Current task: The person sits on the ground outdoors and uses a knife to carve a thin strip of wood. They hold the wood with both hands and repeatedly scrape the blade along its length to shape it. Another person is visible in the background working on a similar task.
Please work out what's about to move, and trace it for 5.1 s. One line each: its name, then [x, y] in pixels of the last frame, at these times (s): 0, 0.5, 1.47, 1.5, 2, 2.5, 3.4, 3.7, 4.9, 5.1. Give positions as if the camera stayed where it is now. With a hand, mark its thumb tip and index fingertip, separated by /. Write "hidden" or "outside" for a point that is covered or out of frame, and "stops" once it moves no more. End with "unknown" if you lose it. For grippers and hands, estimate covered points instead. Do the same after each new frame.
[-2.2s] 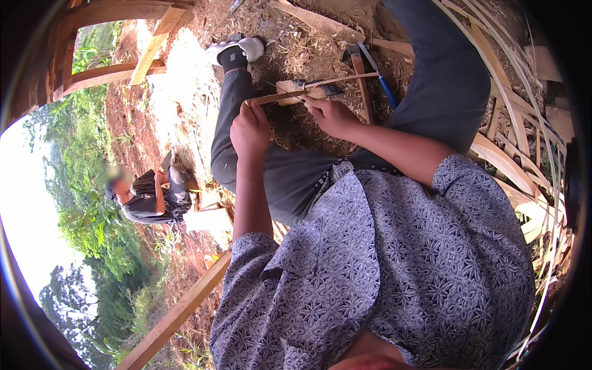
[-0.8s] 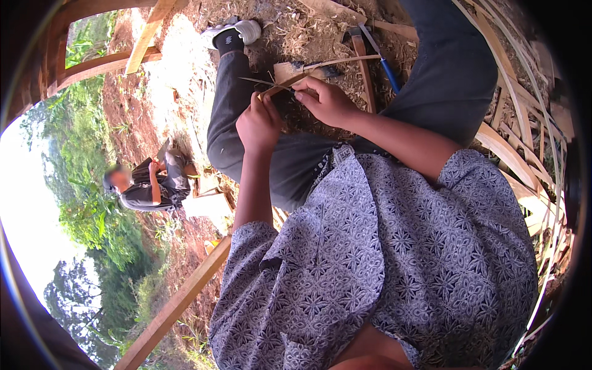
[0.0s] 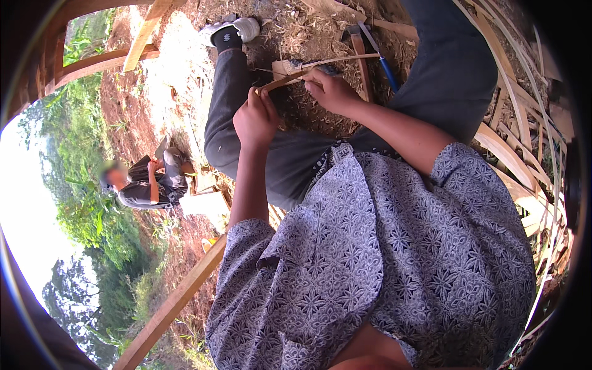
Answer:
thin-bladed carving knife: [287, 76] [267, 82] [303, 79] [303, 79] [270, 80] [316, 79] [298, 79] [305, 79] [320, 78] [268, 79]
right hand: [303, 87]/[305, 81] [299, 94]/[298, 85] [311, 87]/[311, 81] [311, 86]/[312, 80] [302, 91]/[302, 85] [315, 85]/[318, 80] [304, 88]/[303, 79] [308, 87]/[308, 80] [320, 83]/[321, 78] [301, 91]/[299, 83]

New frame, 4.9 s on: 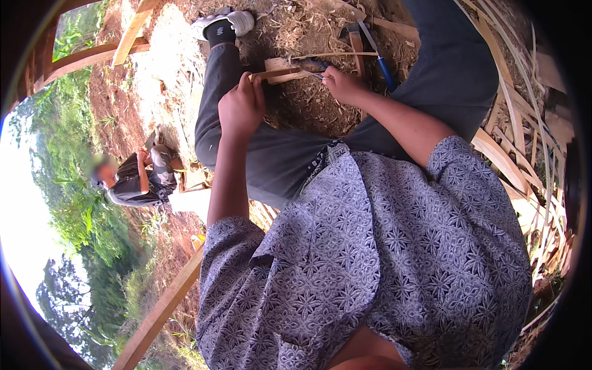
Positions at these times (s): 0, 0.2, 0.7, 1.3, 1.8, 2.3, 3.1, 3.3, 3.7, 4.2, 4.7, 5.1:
short flat wood strip: [275, 73] [269, 75] [272, 75] [275, 78] [275, 77] [274, 80] [273, 80] [270, 82] [274, 84] [276, 84] [269, 88] [280, 90]
thin-bladed carving knife: [314, 75] [261, 76] [303, 73] [303, 74] [267, 78] [292, 78] [310, 75] [263, 81] [291, 77] [272, 80] [275, 88] [274, 88]
left hand: [255, 80]/[251, 80] [254, 81]/[250, 80] [257, 79]/[251, 78] [256, 90]/[251, 88] [260, 86]/[255, 87] [257, 86]/[253, 88] [257, 88]/[253, 87] [255, 89]/[251, 90] [256, 98]/[253, 99] [260, 95]/[256, 94] [253, 100]/[250, 101] [273, 106]/[267, 112]
right hand: [314, 80]/[314, 75] [295, 89]/[293, 80] [310, 79]/[310, 73] [306, 82]/[306, 75] [302, 86]/[302, 80] [303, 83]/[304, 77] [315, 81]/[317, 79] [298, 87]/[297, 82] [308, 87]/[308, 82] [299, 89]/[296, 81] [293, 96]/[293, 89] [294, 98]/[299, 94]

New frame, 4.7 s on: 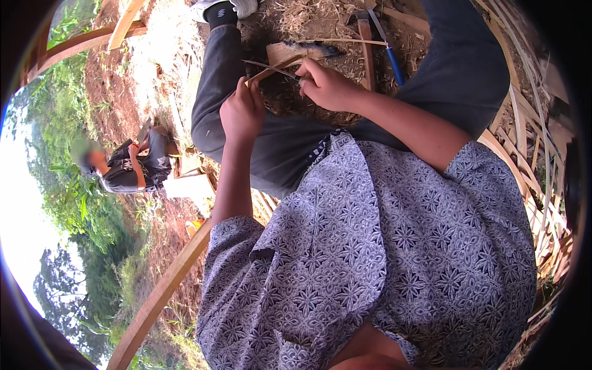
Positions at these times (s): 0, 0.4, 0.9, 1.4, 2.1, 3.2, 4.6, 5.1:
short flat wood strip: [273, 70] [285, 73] [290, 83] [286, 79] [291, 77] [286, 79] [277, 82] [277, 87]
thin-bladed carving knife: [278, 70] [278, 71] [284, 79] [272, 83] [300, 66] [284, 69] [278, 81] [277, 83]
left hand: [255, 82]/[252, 83] [276, 88]/[269, 95] [289, 98]/[281, 111] [282, 94]/[274, 106] [288, 91]/[278, 103] [281, 90]/[272, 103] [272, 101]/[263, 116] [269, 109]/[263, 122]
right hand: [297, 80]/[298, 73] [299, 82]/[303, 78] [306, 86]/[314, 84] [294, 90]/[305, 89] [307, 77]/[317, 78] [299, 76]/[311, 78] [301, 82]/[312, 86] [296, 85]/[309, 85]

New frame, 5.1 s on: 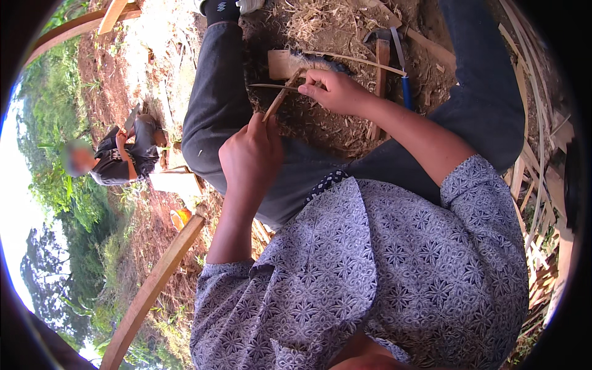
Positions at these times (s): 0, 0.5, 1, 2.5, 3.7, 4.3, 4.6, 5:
thin-bladed carving knife: [279, 87] [262, 100] [276, 93] [264, 96] [262, 91] [271, 80] stops
left hand: [271, 120]/[263, 132] [276, 121]/[267, 133] [271, 123]/[262, 135] [263, 117]/[255, 130] [267, 110]/[257, 122] [270, 103]/[260, 117] stops
right hand: [299, 92]/[312, 93] [292, 102]/[306, 102] [297, 97]/[313, 98] [290, 101]/[307, 103] [288, 100]/[295, 97] [298, 88]/[305, 85] [302, 85]/[309, 87] [299, 83]/[306, 81]

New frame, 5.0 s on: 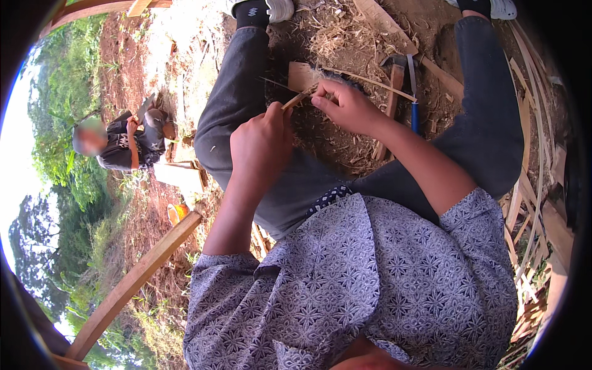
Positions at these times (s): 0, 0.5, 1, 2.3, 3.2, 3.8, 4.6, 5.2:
thin-bladed carving knife: [291, 90] [327, 88] [287, 86] [285, 91] [275, 88] [320, 92] [299, 90] [297, 90]
left hand: [288, 113]/[278, 121] [283, 110]/[273, 118] [278, 97]/[272, 109] [273, 106]/[268, 117] [272, 98]/[266, 112] [279, 95]/[271, 106] [273, 109]/[266, 113] [281, 110]/[270, 117]
right hand: [319, 98]/[326, 98] [334, 93]/[340, 95] [323, 101]/[316, 92] [313, 103]/[308, 96] [311, 108]/[306, 99] [334, 93]/[333, 89] [324, 106]/[317, 97] [325, 99]/[321, 93]

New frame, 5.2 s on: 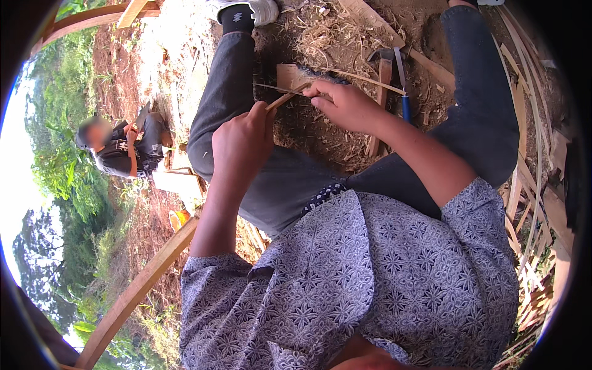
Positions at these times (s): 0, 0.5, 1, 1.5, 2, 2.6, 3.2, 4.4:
thin-bladed carving knife: [287, 91] [295, 85] [291, 83] [307, 83] [275, 86] [278, 83] [276, 83] [293, 87]
left hand: [271, 112]/[261, 119] [271, 105]/[261, 116] [270, 95]/[262, 106] [265, 93]/[259, 101] [269, 98]/[262, 109] [271, 98]/[266, 105] [269, 98]/[264, 109] [269, 107]/[263, 112]

